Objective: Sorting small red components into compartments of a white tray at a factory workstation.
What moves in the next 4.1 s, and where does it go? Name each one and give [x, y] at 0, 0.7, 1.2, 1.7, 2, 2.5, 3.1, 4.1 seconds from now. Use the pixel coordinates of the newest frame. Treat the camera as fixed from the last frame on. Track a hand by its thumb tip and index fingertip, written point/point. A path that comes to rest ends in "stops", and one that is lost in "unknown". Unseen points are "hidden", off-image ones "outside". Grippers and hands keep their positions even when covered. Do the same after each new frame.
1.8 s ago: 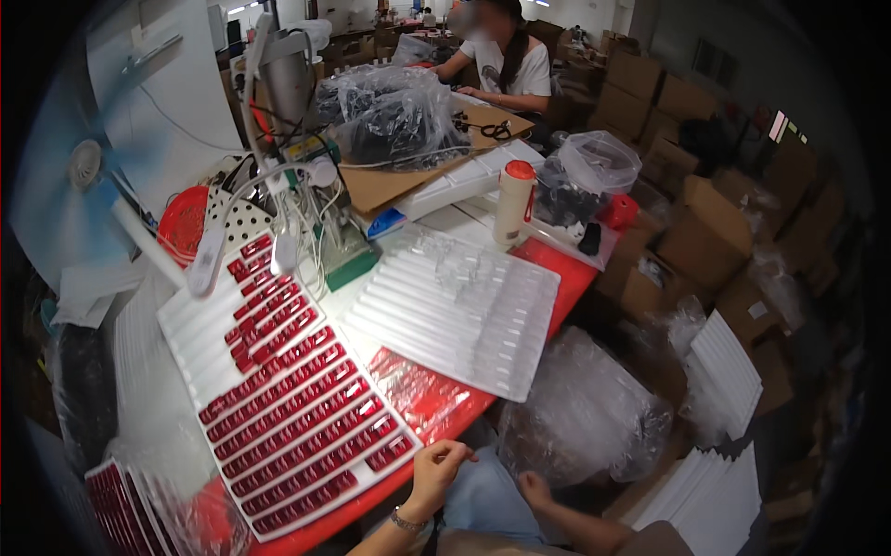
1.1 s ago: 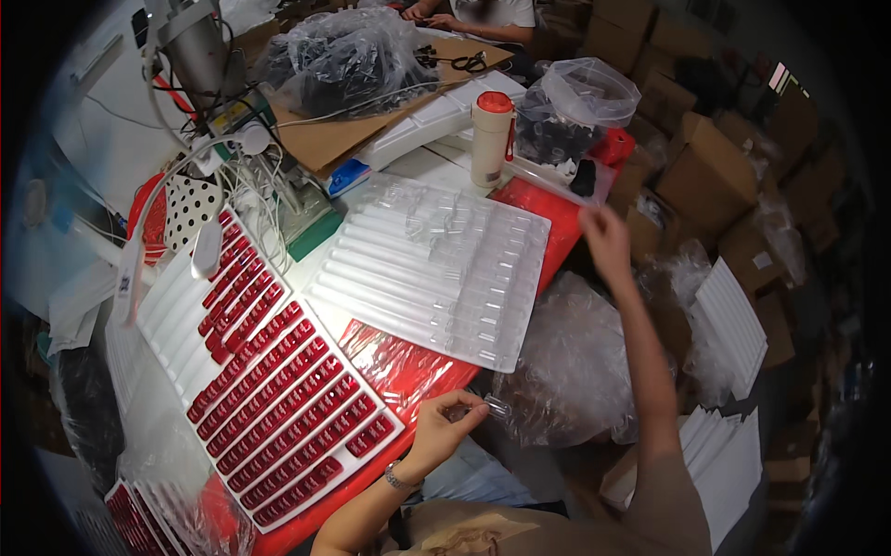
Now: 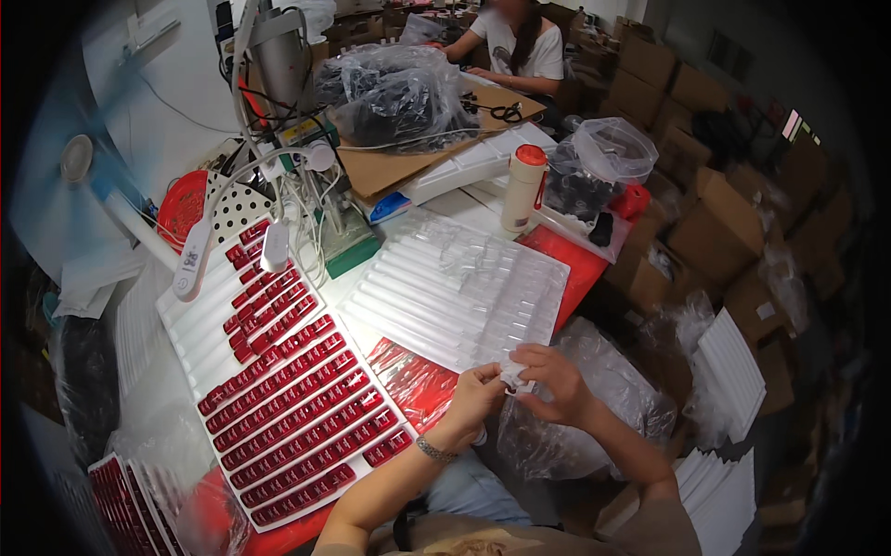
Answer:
white wiping cloth: [514, 371] [505, 380] [484, 319] [402, 320] [413, 305] [436, 292] [397, 318] [572, 217]
left hand: [515, 379]/[520, 377] [507, 382]/[508, 382] [445, 325]/[447, 332] [404, 296]/[437, 290] [407, 303]/[437, 301] [398, 308]/[435, 313] [394, 311]/[435, 315] [452, 375]/[556, 402]
right hand: [525, 383]/[526, 376] [514, 379]/[512, 371] [499, 321]/[494, 305] [415, 319]/[408, 304] [420, 303]/[420, 303] [441, 273]/[442, 276] [410, 305]/[418, 311] [588, 215]/[587, 210]

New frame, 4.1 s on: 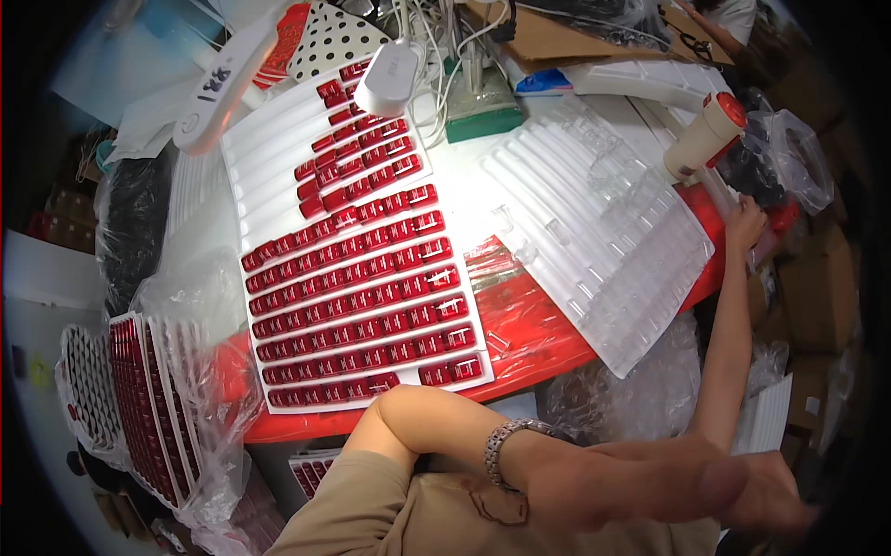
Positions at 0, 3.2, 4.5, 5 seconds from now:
left hand: [674, 450]/[725, 507] [211, 459]/[210, 415] [400, 281]/[396, 249] [410, 241]/[403, 227]
right hand: [745, 203]/[746, 198] [608, 344]/[502, 168] [386, 272]/[381, 244] [591, 220]/[593, 201]

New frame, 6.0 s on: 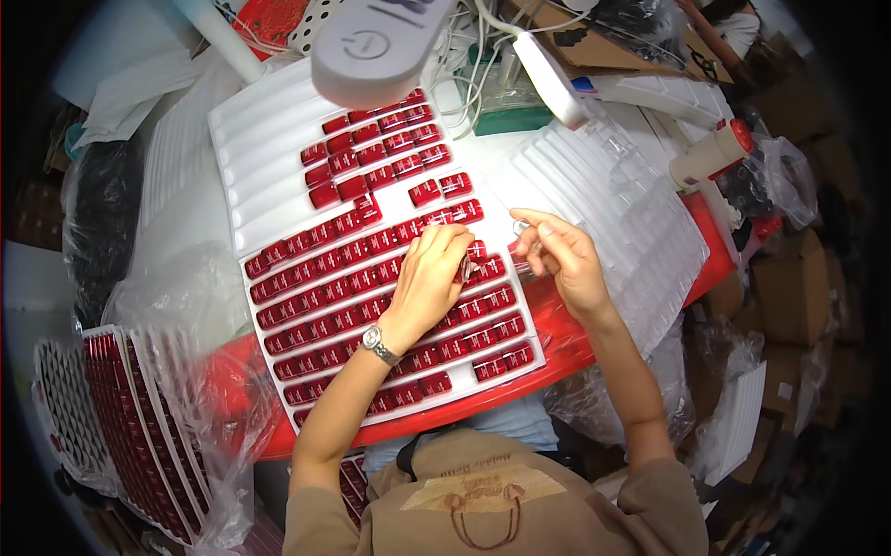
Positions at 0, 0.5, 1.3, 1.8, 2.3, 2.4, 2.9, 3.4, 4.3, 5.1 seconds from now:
white wiping cloth: [732, 218] [726, 214] [716, 208] [656, 249] [649, 256] [653, 265] [654, 253] [662, 265] [733, 211] [738, 222]
glossy red component: [473, 252] [518, 251] [581, 250] [571, 260] [577, 258] [583, 258] [583, 255] [585, 265] [562, 278] [473, 259]
clear plastic cap: [519, 229] [551, 240] [617, 245] [597, 254] [605, 240] [612, 241] [617, 243] [621, 246] [596, 271] [574, 242]
left hand: [473, 263]/[472, 240] [556, 247]/[555, 242] [603, 254]/[600, 256] [601, 265]/[595, 267] [600, 253]/[589, 254] [603, 249]/[592, 250] [611, 251]/[602, 261] [609, 255]/[601, 259] [587, 277]/[581, 281] [487, 257]/[480, 233]
right hand: [542, 223]/[512, 215] [572, 233]/[558, 211] [691, 223]/[691, 224] [626, 253]/[632, 264] [606, 254]/[602, 243] [606, 254]/[605, 246] [625, 253]/[617, 246] [623, 257]/[624, 264] [734, 208]/[737, 208] [577, 243]/[565, 239]

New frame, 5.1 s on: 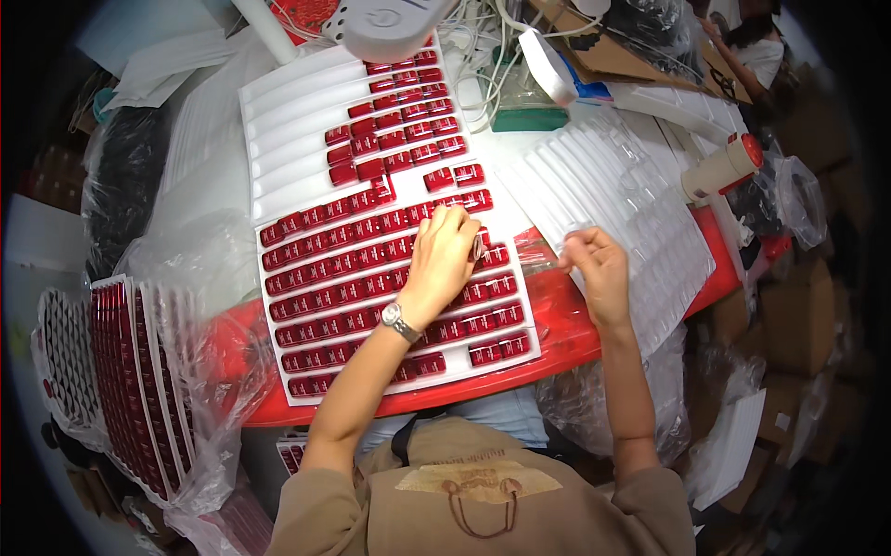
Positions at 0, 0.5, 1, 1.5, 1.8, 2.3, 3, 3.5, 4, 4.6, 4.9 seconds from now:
glossy red component: [476, 247] [457, 276] [487, 258] [404, 278] [295, 193] [311, 162] stops
glossy red component: [497, 256] [497, 256] [500, 255] [434, 277] [316, 188] stops
glossy red component: [505, 285] [505, 285] [505, 285] [505, 285] [505, 285] [505, 285] [505, 285] [504, 278] [476, 300] [482, 337] [375, 285]
glossy red component: [511, 314] [511, 314] [511, 314] [511, 314] [511, 314] [511, 314] [511, 314] [511, 314] [511, 314] [506, 318] [411, 266]
left hand: [492, 249]/[486, 225] [490, 285]/[493, 262] [488, 262]/[491, 247] [446, 287]/[441, 259] [326, 197]/[316, 182] [327, 153]/[312, 136] [361, 154]/[346, 150] [508, 299]/[498, 274] [499, 300]/[486, 285] [517, 338]/[511, 307] [412, 278]/[405, 257]
right hand: [579, 240]/[568, 236] [547, 260]/[546, 238] [637, 200]/[640, 194] [463, 263]/[475, 247] [495, 237]/[491, 231] [487, 269]/[485, 267] [622, 181]/[627, 171] [599, 226]/[598, 214] [600, 239]/[605, 217] [539, 314]/[544, 301] [494, 281]/[487, 256]

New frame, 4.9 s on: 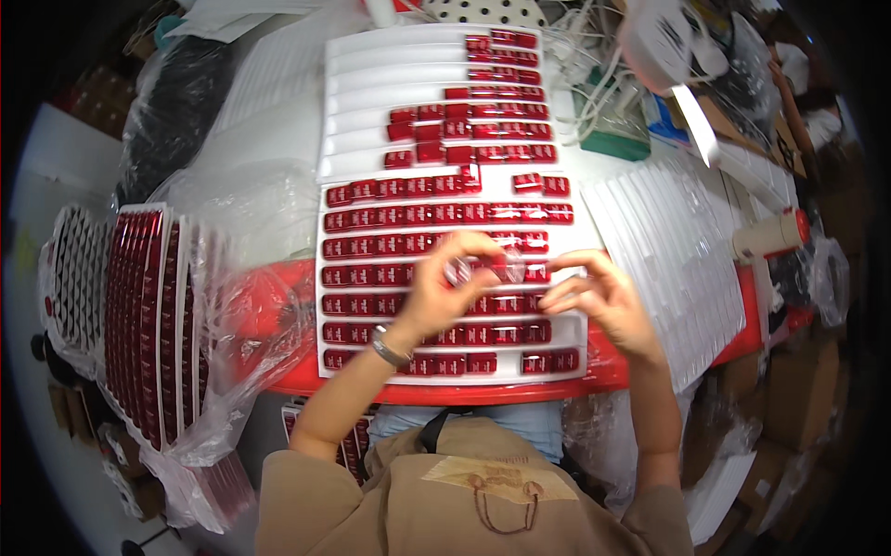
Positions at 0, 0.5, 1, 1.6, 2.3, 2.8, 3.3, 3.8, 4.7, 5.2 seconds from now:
glossy red component: [459, 271] [359, 140] [365, 138] [376, 135] stops
glossy red component: [494, 260] [377, 163] stops
glossy red component: [564, 360] [564, 360] [564, 360] [561, 359] [574, 347] [372, 167] [357, 165] [343, 163] stops
glossy red component: [561, 213] [561, 213] [561, 213] [561, 213] [561, 213] [561, 213] [561, 213] [564, 210] [338, 138] [346, 138]
left hand: [491, 272]/[488, 250] [379, 151]/[363, 138] [373, 133]/[342, 113] [547, 366]/[559, 349] [563, 356]/[573, 335] [376, 189]/[368, 167] [403, 168]/[397, 144] [557, 224]/[557, 201] [324, 153]/[321, 143] [485, 166]/[483, 153]
right hand: [572, 293]/[568, 267] [669, 267]/[667, 259] [677, 281]/[679, 270] [660, 273]/[670, 264] [598, 336]/[605, 316] [678, 324]/[684, 315] [697, 311]/[696, 307] [662, 257]/[642, 258] [664, 185]/[675, 177] [672, 182]/[679, 173]

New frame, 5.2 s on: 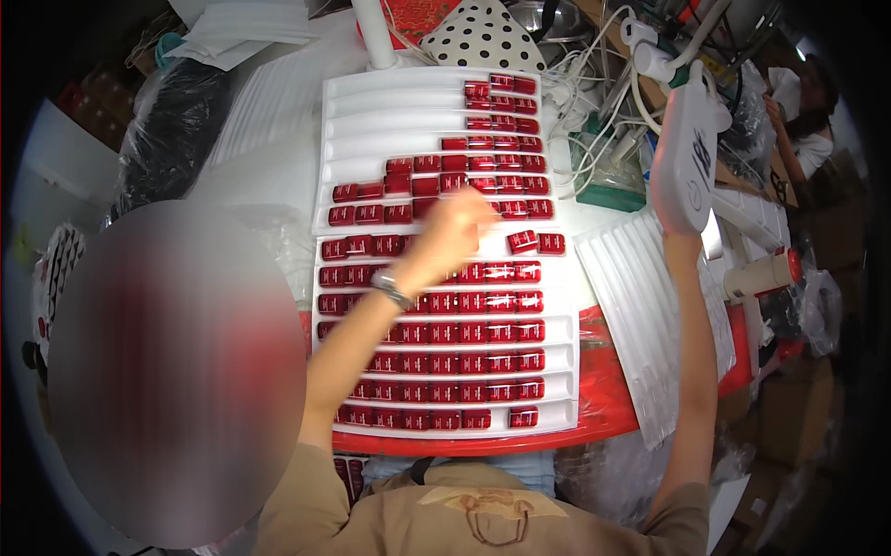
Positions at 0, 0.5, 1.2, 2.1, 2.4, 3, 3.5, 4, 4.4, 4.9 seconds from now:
glossy red component: [551, 243] [577, 271] [352, 175] [402, 165] stops
glossy red component: [522, 242] [522, 242] [522, 242] [522, 242] [522, 240] [463, 219] [403, 192] [353, 172] stops
glossy red component: [529, 270] [529, 270] [529, 270] [529, 270] [529, 270] [529, 270] [529, 270] [551, 283] [530, 258] [544, 242]
left hand: [483, 222]/[481, 209] [575, 287]/[577, 259] [361, 186]/[357, 172] [396, 193]/[400, 176] [523, 250]/[517, 235] [457, 236]/[455, 209] [377, 179]/[363, 154] [553, 298]/[549, 272] [540, 274]/[532, 249] [465, 244]/[446, 228]
right hand: [666, 226]/[672, 216] [610, 268]/[609, 267] [668, 235]/[675, 218] [683, 241]/[685, 241] [626, 250]/[626, 251] [642, 270]/[644, 250] [671, 261]/[678, 253] [598, 285]/[602, 264] [634, 284]/[632, 271] [660, 220]/[670, 214]

